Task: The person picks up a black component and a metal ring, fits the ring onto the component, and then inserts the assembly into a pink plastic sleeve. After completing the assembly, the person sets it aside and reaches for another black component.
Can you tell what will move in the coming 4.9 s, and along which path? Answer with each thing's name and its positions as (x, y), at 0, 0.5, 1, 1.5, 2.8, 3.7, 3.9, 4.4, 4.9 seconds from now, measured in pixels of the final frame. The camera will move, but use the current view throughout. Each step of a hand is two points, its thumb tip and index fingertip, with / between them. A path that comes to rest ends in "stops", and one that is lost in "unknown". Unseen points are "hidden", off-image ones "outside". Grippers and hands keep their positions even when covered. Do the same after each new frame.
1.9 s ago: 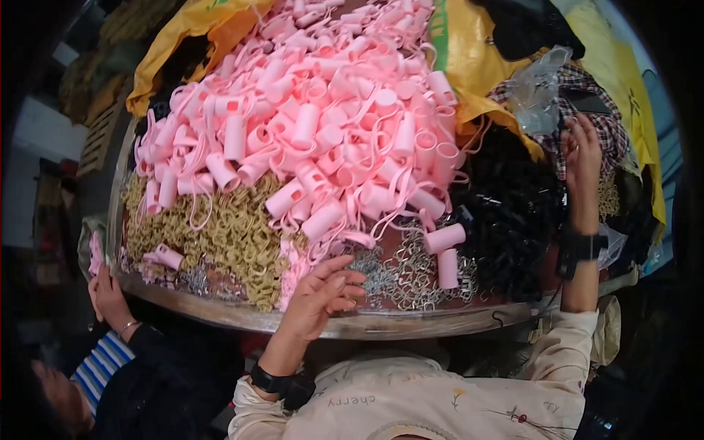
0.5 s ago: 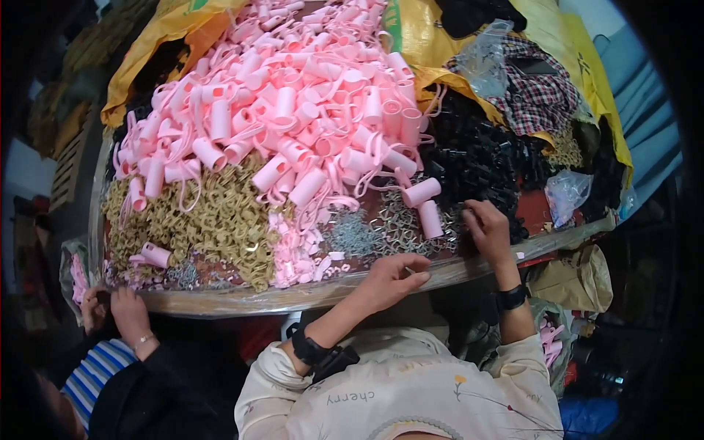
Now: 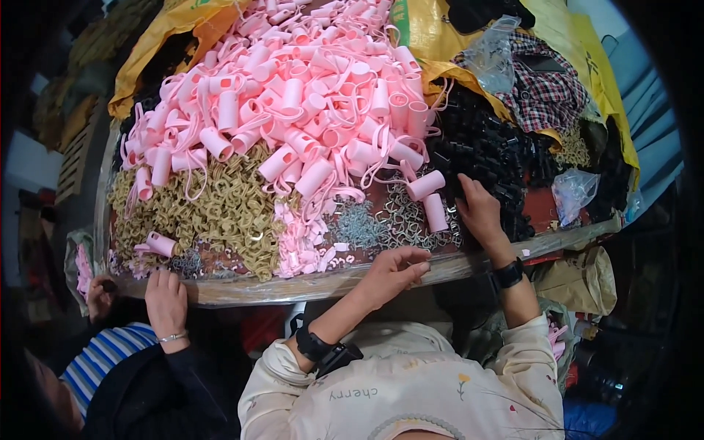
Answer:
black plastic component: hidden (336, 248) (314, 256) (321, 251) (343, 247) (364, 254) (362, 251) (353, 256) (356, 258)
left hand: (427, 268)/(429, 258) (347, 256)/(347, 239) (311, 263)/(315, 246) (316, 262)/(319, 240) (335, 256)/(345, 244) (347, 260)/(364, 247) (345, 258)/(364, 247) (371, 261)/(369, 252) (370, 258)/(364, 253)
right hand: (460, 198)/(463, 180) (394, 254)/(388, 242) (389, 256)/(386, 251) (387, 254)/(387, 250) (385, 249)/(391, 248) (382, 253)/(384, 256) (376, 253)/(377, 254) (375, 254)/(376, 255) (377, 247)/(373, 256)

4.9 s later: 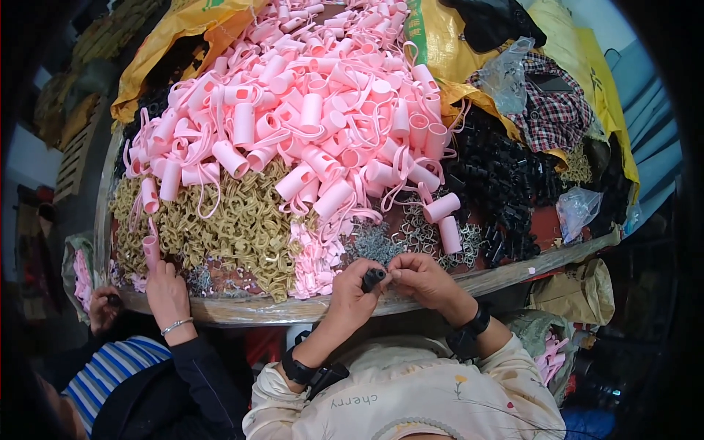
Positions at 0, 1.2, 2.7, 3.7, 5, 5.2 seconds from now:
black plastic component: (373, 278) (373, 261) (386, 283) (384, 264) (374, 260) (373, 259)
left hand: (387, 278)/(381, 274) (383, 268)/(385, 254) (375, 291)/(384, 280) (369, 272)/(378, 266) unknown
right hand: (395, 268)/(390, 277) (407, 270)/(406, 269) (403, 291)/(406, 278) (420, 236)/(421, 234) (395, 263)/(395, 263) (396, 259)/(395, 259)

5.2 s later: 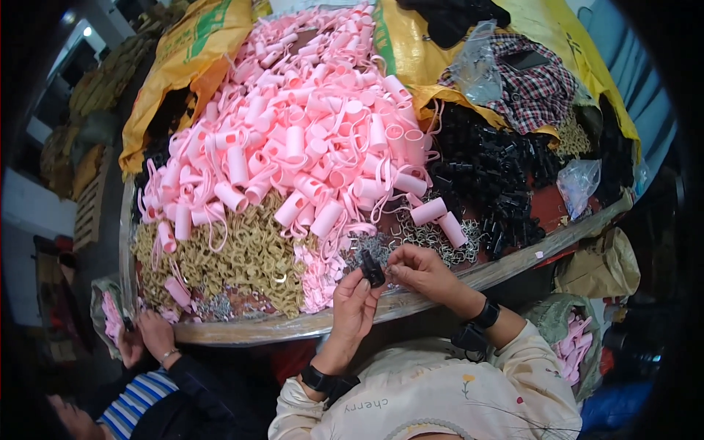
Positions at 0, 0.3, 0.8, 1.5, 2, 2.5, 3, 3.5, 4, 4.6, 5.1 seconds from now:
black plastic component: (372, 268) (369, 271) (369, 272) (376, 271) (385, 274) (388, 282) (374, 280) (291, 287) (306, 281) (316, 278) (335, 282)
small metal ring: (387, 269) (386, 271) (386, 272) (381, 279) (389, 283) (387, 292) (375, 292) hidden hidden hidden hidden
tan plastic clip: hidden hidden hidden hidden hidden hidden hidden hidden (323, 271) (339, 264) (338, 296)
left hand: (365, 282)/(371, 265) (363, 283)/(370, 268) (363, 283)/(369, 267) (364, 285)/(369, 273) (371, 286)/(381, 277) (374, 291)/(384, 282) (363, 292)/(372, 280) (290, 299)/(294, 286) (300, 295)/(308, 281) (312, 292)/(316, 276) (333, 299)/(335, 282)
right hand: (393, 265)/(394, 265) (391, 270)/(396, 265) (393, 272)/(390, 272) (391, 279)/(393, 274) (399, 283)/(401, 282) (396, 296)/(401, 292) (386, 293)/(393, 286) (306, 274)/(309, 268) (322, 272)/(324, 275) (340, 263)/(345, 271) (340, 289)/(345, 284)

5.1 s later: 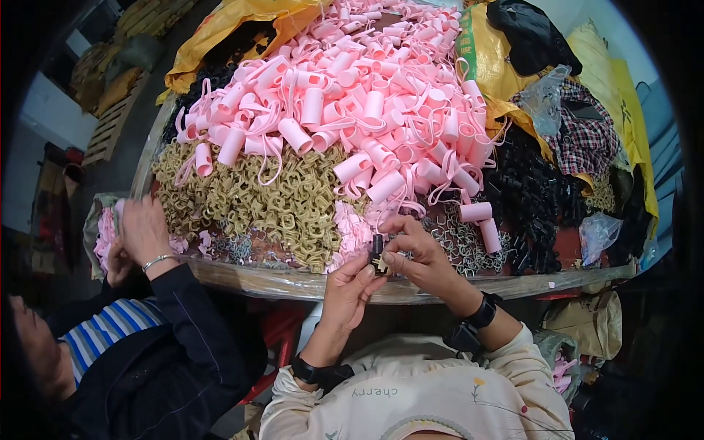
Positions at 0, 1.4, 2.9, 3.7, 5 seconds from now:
black plastic component: (377, 252) (361, 247) (402, 251) (413, 264) (423, 264)
pink plastic sleeve with strap: (489, 235) (489, 235) (489, 235) (489, 235) (451, 263)
tan plastic clip: (381, 265) (360, 256) (404, 263) (409, 268) (416, 263)
left hand: (369, 268)/(373, 253) (362, 263)/(363, 251) (396, 267)/(397, 251) (404, 270)/(413, 263) (414, 262)/(418, 249)
right hand: (386, 258)/(390, 256) (402, 264)/(405, 251) (418, 259)/(422, 253) (416, 272)/(422, 259) (442, 278)/(446, 246)

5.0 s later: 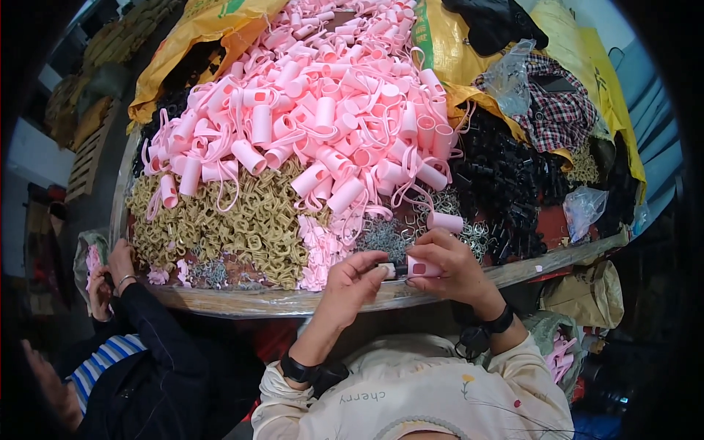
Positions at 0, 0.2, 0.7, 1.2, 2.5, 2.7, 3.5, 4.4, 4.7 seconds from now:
black plastic component: (394, 271) (405, 279) (419, 290) (527, 342) hidden hidden hidden hidden hidden
black plastic component: hidden hidden hidden hidden (345, 254) (345, 263) (365, 266) (381, 286) (368, 277)
pink plastic sleeve with strap: (424, 266) (417, 277) (425, 292) (531, 341) hidden hidden hidden hidden hidden
tan plastic clip: (386, 271) (393, 278) (408, 287) hidden hidden hidden hidden hidden hidden
left hand: (383, 269)/(387, 255) (391, 276)/(395, 261) (412, 289)/(413, 270) (501, 318)/(508, 289) (330, 252)/(341, 246) (326, 261)/(338, 253) (354, 265)/(368, 256) (383, 279)/(386, 267) (381, 273)/(378, 265)
right hand: (414, 282)/(414, 251) (412, 290)/(411, 266) (416, 309)/(414, 268) (521, 353)/(537, 322) (416, 276)/(415, 271) (408, 276)/(408, 271) (405, 265)/(399, 257) (394, 264)/(385, 260) (391, 266)/(387, 255)

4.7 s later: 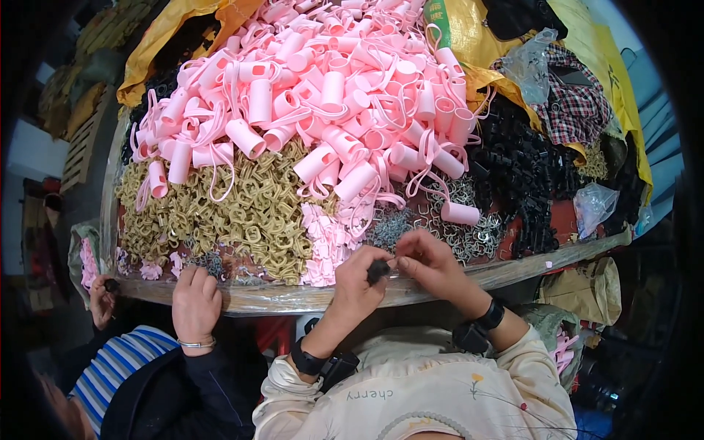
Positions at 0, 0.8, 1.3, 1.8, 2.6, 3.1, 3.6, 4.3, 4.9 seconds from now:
black plastic component: (377, 271) (378, 267) (389, 283) (378, 257) (391, 273) (393, 272) (401, 275) (393, 273) (391, 271)
left hand: (391, 266)/(389, 257) (397, 259)/(393, 256) (401, 266)/(395, 263) (393, 253)/(389, 246) (378, 275)/(390, 259) (387, 283)/(393, 266) (389, 284)/(394, 270) (382, 282)/(389, 268) (377, 278)/(388, 264)
right hand: (403, 259)/(399, 246) (406, 251)/(401, 248) (407, 253)/(401, 275) (411, 253)/(411, 255) (403, 282)/(399, 277) (402, 284)/(406, 282) (410, 288)/(414, 285) (403, 284)/(405, 282) (403, 282)/(406, 277)

